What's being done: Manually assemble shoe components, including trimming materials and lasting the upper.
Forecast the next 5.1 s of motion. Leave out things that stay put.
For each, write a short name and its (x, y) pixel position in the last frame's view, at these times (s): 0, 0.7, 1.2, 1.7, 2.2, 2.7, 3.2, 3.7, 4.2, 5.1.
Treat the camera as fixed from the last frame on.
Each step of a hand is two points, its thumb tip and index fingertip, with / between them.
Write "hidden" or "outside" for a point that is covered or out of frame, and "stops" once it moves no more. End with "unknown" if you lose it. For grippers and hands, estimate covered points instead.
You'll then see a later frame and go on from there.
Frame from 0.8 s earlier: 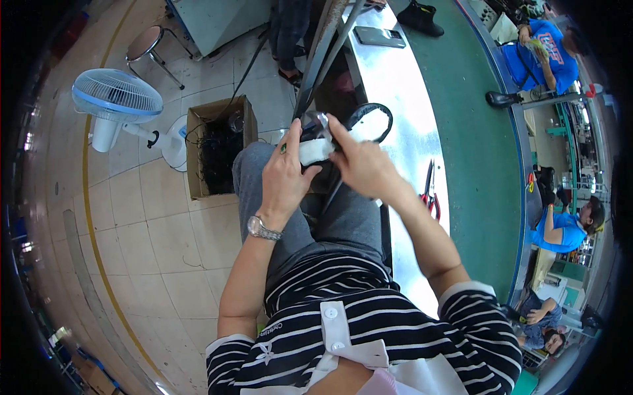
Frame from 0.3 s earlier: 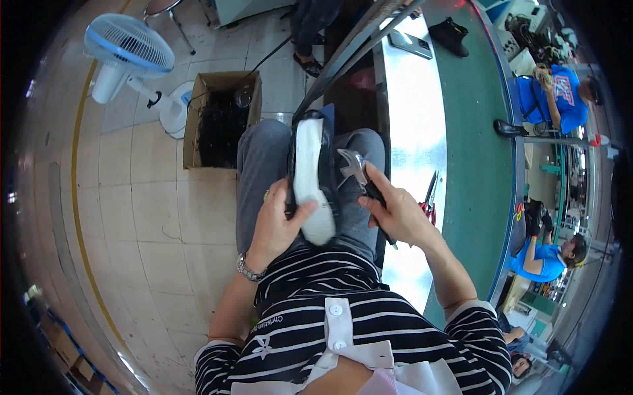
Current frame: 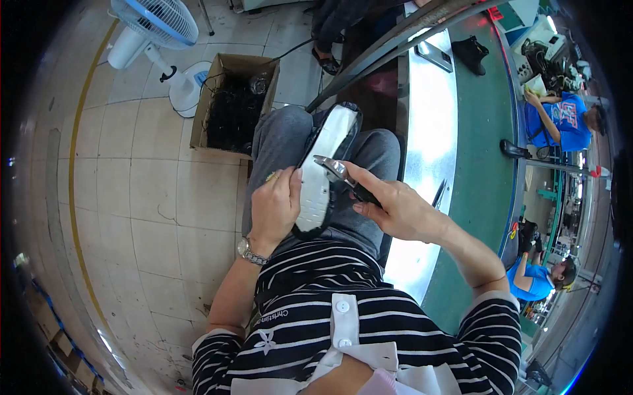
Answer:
black shoe with white insole: (322, 168) (337, 170) (339, 180) (335, 170) (334, 168) (338, 175) (338, 170) (336, 160) (334, 167) (338, 171)
metal lasting pliers: (348, 181) (350, 201) (355, 177) (344, 135) (337, 151) (341, 170) (351, 199) (325, 185) (322, 192) (346, 216)
left hand: (298, 173)/(294, 176) (309, 173)/(320, 154) (330, 157)/(324, 135) (335, 159)/(328, 135) (338, 178)/(320, 137) (327, 183)/(323, 148) (309, 183)/(332, 173) (325, 189)/(315, 158) (328, 198)/(312, 156) (300, 189)/(328, 177)
right hand: (359, 207)/(348, 161) (366, 216)/(336, 183) (379, 191)/(339, 155) (363, 150)/(338, 114) (360, 170)/(334, 134) (364, 186)/(339, 154) (380, 198)/(329, 202) (363, 196)/(317, 171) (366, 200)/(316, 171) (365, 223)/(330, 205)

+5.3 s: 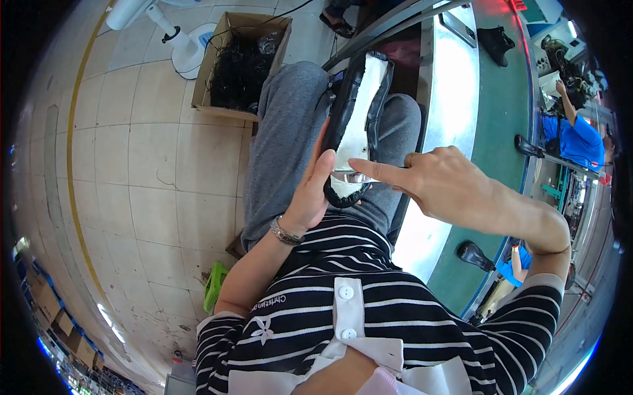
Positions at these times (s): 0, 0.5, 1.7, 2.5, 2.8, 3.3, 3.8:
black shoe with white insole: (357, 128) (355, 131) (347, 126) (347, 122) (349, 120) (349, 126) (474, 106)
metal lasting pliers: (364, 179) (327, 218) (351, 181) (349, 164) (354, 125) (410, 140) (424, 166)
left hand: (325, 151)/(334, 129) (353, 189)/(325, 130) (313, 161)/(333, 142) (354, 194)/(355, 174) (355, 194)/(353, 176) (361, 123)/(343, 100) (446, 159)/(468, 77)
right hand: (399, 188)/(350, 165) (361, 196)/(305, 200) (403, 179)/(347, 168) (374, 176)/(330, 162) (389, 151)/(337, 123) (407, 167)/(427, 129) (415, 188)/(432, 169)

